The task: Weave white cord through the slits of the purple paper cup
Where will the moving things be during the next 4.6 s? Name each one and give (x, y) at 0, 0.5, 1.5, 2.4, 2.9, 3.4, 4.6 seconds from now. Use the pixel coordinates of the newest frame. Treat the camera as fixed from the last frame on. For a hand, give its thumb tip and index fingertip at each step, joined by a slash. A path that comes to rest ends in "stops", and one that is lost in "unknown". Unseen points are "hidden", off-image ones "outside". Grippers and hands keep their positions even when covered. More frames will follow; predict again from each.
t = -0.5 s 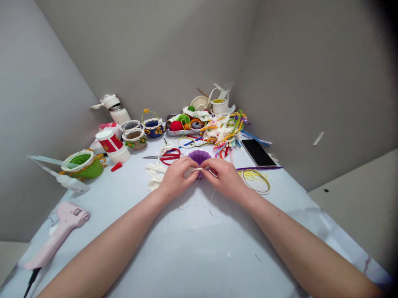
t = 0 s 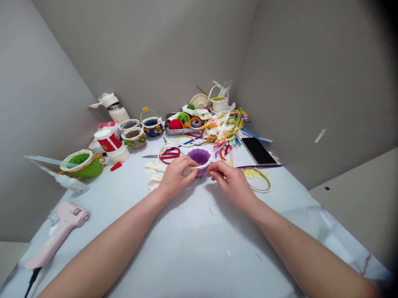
white cord: (207, 175) (206, 172) (203, 173) (205, 178) (208, 152) (218, 146) (212, 156)
right hand: (212, 172)/(208, 174) (209, 170)/(205, 172) (205, 172)/(203, 176) (203, 159)/(202, 161) (215, 124)/(213, 126) (233, 129)/(234, 133) (222, 143)/(218, 139)

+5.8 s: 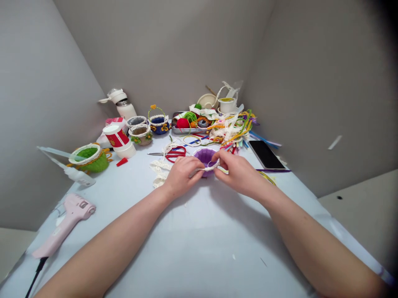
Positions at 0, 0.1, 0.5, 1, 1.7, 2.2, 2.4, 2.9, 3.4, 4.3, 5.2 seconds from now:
white cord: (210, 165) (213, 161) (211, 162) (209, 163) (208, 166) (208, 167) (207, 167) (206, 166) (206, 167) hidden (204, 207)
right hand: (217, 170)/(213, 165) (222, 165)/(217, 161) (217, 158)/(213, 163) (215, 160)/(210, 164) (215, 160)/(210, 165) (211, 160)/(209, 166) (208, 159)/(208, 166) (209, 160)/(204, 167) (209, 161)/(208, 168) (202, 179)/(202, 181) (190, 250)/(200, 249)

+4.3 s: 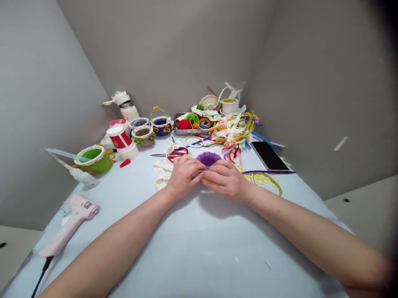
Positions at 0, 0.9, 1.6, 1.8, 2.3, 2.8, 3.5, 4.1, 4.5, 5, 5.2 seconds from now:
white cord: hidden (206, 208) (201, 192) (202, 195) (227, 202) stops
left hand: (205, 172)/(206, 172) (204, 168)/(204, 169) (205, 169)/(204, 169) (205, 169)/(204, 169) (206, 170)/(206, 170) (205, 172)/(206, 164) (201, 170)/(206, 168) (209, 171)/(209, 170) stops
right hand: (205, 181)/(204, 182) (194, 252)/(204, 251) (194, 219)/(202, 221) (197, 240)/(204, 239) (218, 176)/(215, 171) (214, 170)/(211, 170) stops

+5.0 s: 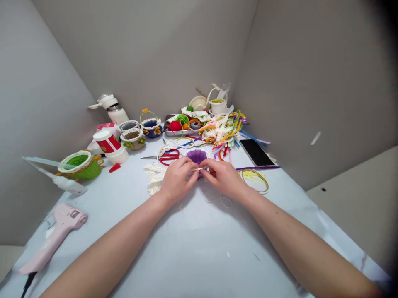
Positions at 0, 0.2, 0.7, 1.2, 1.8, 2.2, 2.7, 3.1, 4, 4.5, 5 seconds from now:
white cord: (218, 199) (218, 199) (218, 199) (221, 194) (221, 197) (221, 198) (221, 198) (208, 187) (206, 186) (213, 185) (210, 184)
right hand: (202, 171)/(200, 170) (203, 171)/(201, 168) (203, 171)/(200, 170) (218, 171)/(211, 168) (210, 170)/(208, 174) (209, 171)/(208, 174) (209, 171)/(208, 174) (207, 172)/(206, 174) (202, 169)/(209, 167) (202, 161)/(202, 164) (197, 157)/(197, 161)

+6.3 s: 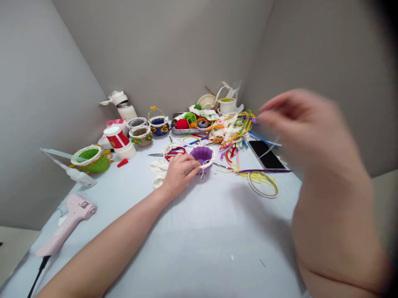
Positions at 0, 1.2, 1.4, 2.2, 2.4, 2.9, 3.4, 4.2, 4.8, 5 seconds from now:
white cord: (229, 138) (218, 155) (208, 163) (205, 166) (204, 166) (204, 166) (205, 166) (205, 166) (210, 156) (209, 156)
right hand: (239, 133)/(239, 134) (234, 151)/(233, 153) (215, 163)/(210, 158) (209, 166)/(204, 166) (209, 166)/(204, 166) (207, 168)/(204, 167) (207, 168)/(204, 167) (208, 168)/(204, 167) (216, 161)/(214, 155) (218, 155)/(214, 158)

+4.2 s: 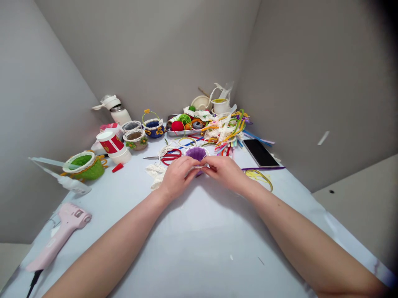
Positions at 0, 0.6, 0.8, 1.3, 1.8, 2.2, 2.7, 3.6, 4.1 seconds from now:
white cord: (200, 167) (204, 157) (204, 158) (202, 159) (202, 160) (201, 164) (201, 165) (196, 172) (193, 176)
right hand: (203, 169)/(199, 168) (211, 162)/(208, 156) (212, 156)/(208, 159) (209, 156)/(204, 160) (208, 157)/(204, 162) (207, 157)/(201, 163) (201, 157)/(201, 165) (200, 168)/(197, 170) (181, 221)/(184, 227)

